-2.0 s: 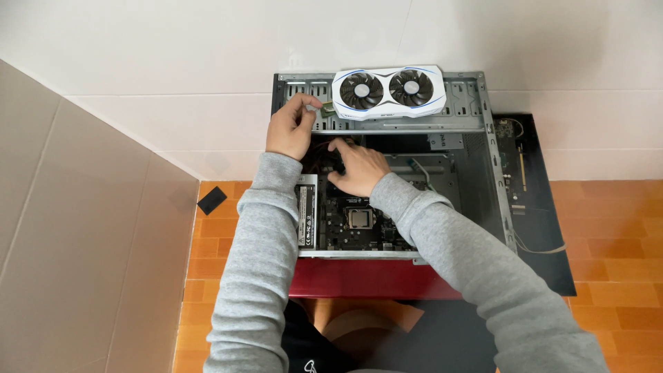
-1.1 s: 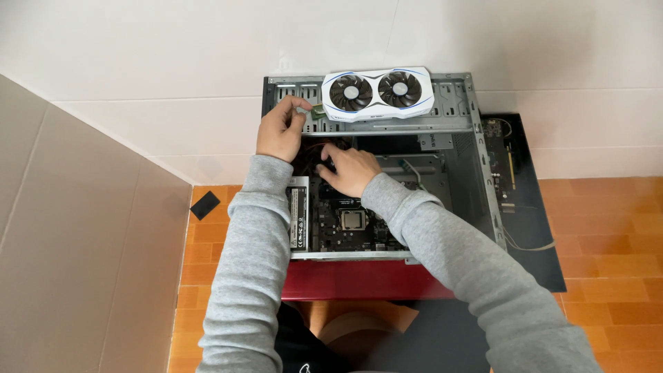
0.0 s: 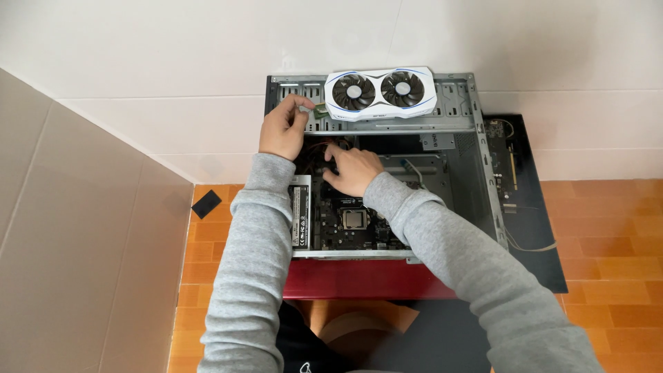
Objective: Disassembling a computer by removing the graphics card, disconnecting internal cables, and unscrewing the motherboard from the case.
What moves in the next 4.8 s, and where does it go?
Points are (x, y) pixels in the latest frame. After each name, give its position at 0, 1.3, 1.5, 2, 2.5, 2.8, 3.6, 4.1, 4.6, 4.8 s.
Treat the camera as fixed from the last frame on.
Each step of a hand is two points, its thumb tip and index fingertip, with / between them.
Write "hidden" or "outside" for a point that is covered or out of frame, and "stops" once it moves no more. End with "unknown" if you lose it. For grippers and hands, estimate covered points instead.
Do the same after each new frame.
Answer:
right hand: (326, 175)/(328, 159) (325, 169)/(326, 156) (325, 171)/(326, 154) (325, 171)/(326, 155) (327, 169)/(329, 159) (327, 171)/(334, 162) (325, 172)/(335, 165) (325, 167)/(335, 160) (326, 169)/(340, 152) (323, 171)/(332, 156)

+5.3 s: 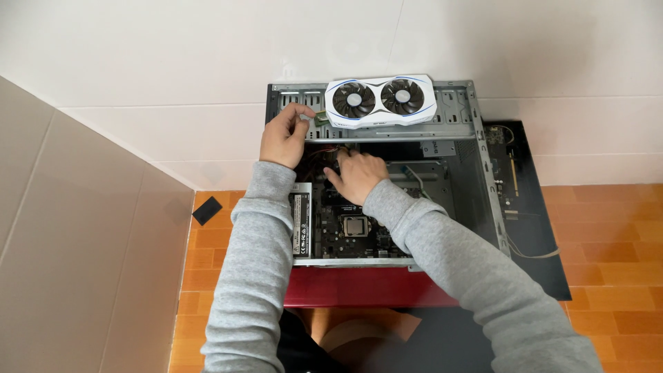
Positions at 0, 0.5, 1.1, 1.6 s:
left hand: (302, 123)/(314, 118) (302, 123)/(313, 117) (302, 124)/(313, 118) (304, 123)/(299, 133)
right hand: (327, 175)/(341, 162) (327, 178)/(339, 165) (324, 175)/(331, 167) (328, 181)/(329, 172)

